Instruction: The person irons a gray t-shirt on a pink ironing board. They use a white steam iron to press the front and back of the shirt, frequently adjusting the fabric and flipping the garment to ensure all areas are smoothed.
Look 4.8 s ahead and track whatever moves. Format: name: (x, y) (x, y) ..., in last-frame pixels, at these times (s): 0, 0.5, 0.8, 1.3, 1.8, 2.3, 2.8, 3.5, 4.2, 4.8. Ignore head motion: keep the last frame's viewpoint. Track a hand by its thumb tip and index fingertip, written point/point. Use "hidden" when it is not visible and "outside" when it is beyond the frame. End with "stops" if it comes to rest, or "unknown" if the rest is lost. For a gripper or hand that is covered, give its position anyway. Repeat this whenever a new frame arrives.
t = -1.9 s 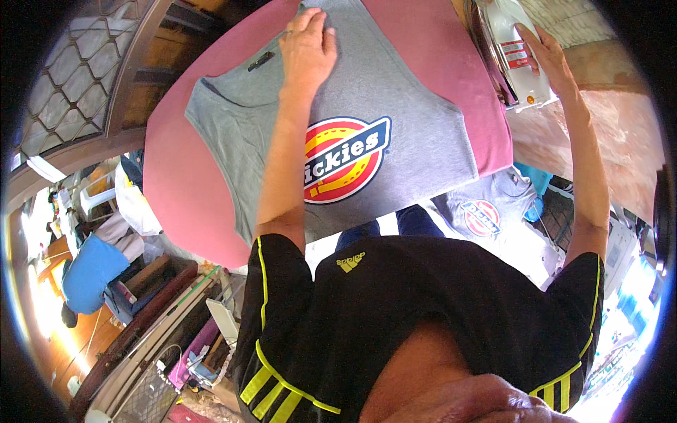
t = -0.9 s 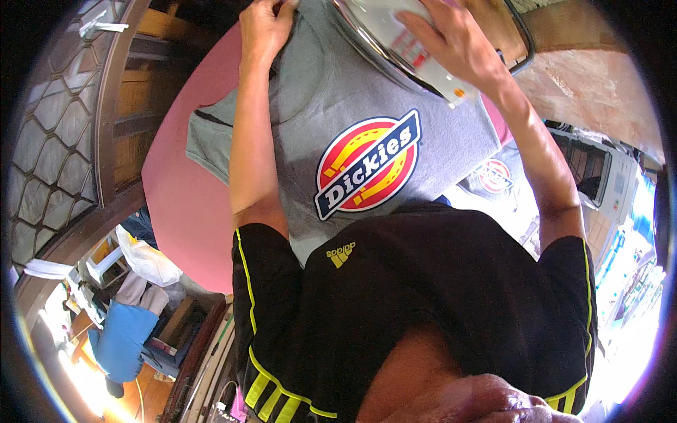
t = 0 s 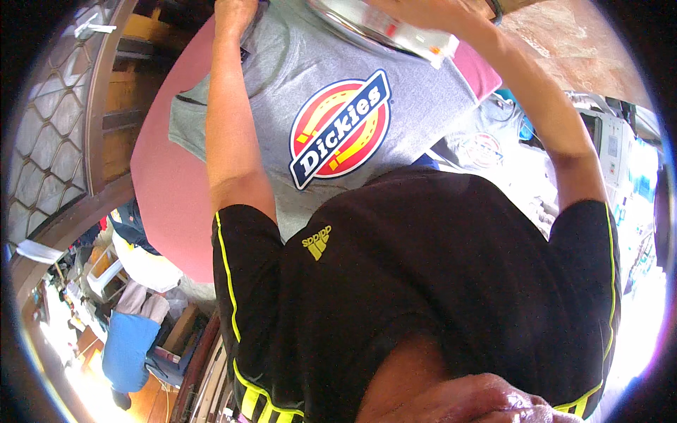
white steam iron: (383, 23) (462, 91) (437, 60) outside outside outside (341, 22) (304, 51) (239, 116) (225, 102)
left hand: outside outside outside (309, 29)/(288, 13) (299, 51)/(271, 33) (280, 78)/(264, 72) (269, 83)/(260, 80) (171, 104)/(167, 113) (172, 97)/(175, 114) (170, 116)/(168, 113)
right hand: outside (484, 93)/(488, 76) (458, 58)/(461, 39) outside outside outside (328, 2)/outside (291, 43)/(288, 25) (211, 124)/(214, 93) (183, 103)/(201, 77)

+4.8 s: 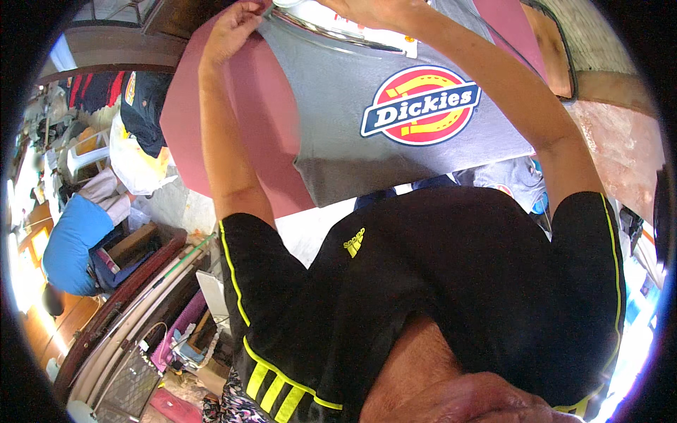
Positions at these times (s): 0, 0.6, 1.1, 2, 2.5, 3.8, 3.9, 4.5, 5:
white steam iron: (341, 23) (320, 23) (323, 42) (352, 21) (322, 20) (312, 101) (312, 102) (307, 139) (290, 166)
gray Dickies sleeveless shirt: (407, 95) (409, 93) (412, 95) (406, 92) (404, 95) (395, 86) stops
left hand: (264, 11)/(263, 7) (258, 26)/(248, 19) (258, 18)/(249, 16) (258, 21)/(250, 19) (247, 94)/(237, 102) (303, 169)/(298, 167) (303, 173)/(296, 173) (317, 188)/(311, 186) (322, 201)/(314, 200)
right hand: outside outside outside/(307, 4) outside/(335, 1) (271, 11)/(287, 3) (324, 93)/(308, 78) (325, 92)/(309, 76) (311, 124)/(293, 112) (279, 166)/(271, 148)

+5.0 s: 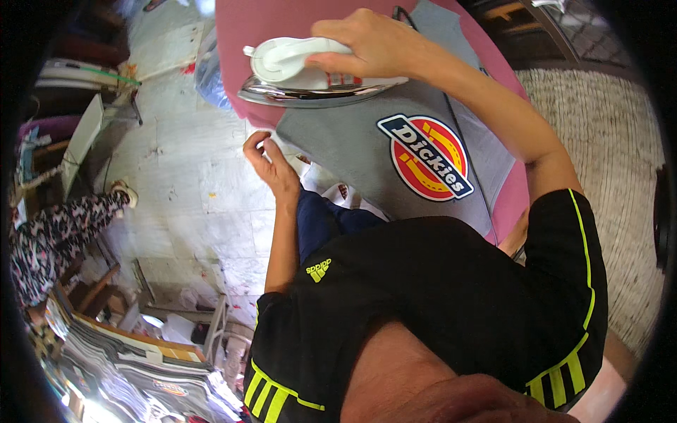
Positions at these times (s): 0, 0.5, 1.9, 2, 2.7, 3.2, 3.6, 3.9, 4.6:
white steam iron: (315, 76) (543, 91) (501, 106) (500, 109) (509, 151) (510, 151) (513, 149) stops
left hand: (273, 138)/(267, 130) (430, 126)/(430, 84) (437, 89)/(435, 51) (438, 89)/(435, 52) (429, 86)/(428, 51) (436, 86)/(436, 51) stops
right hand: (316, 64)/(323, 50) (561, 70)/(556, 72) (510, 94)/(510, 96) (509, 95)/(509, 98) (522, 145)/(517, 142) (525, 140)/(523, 140) (529, 139)/(525, 136) (530, 138)/(526, 138) (531, 134)/(527, 135)

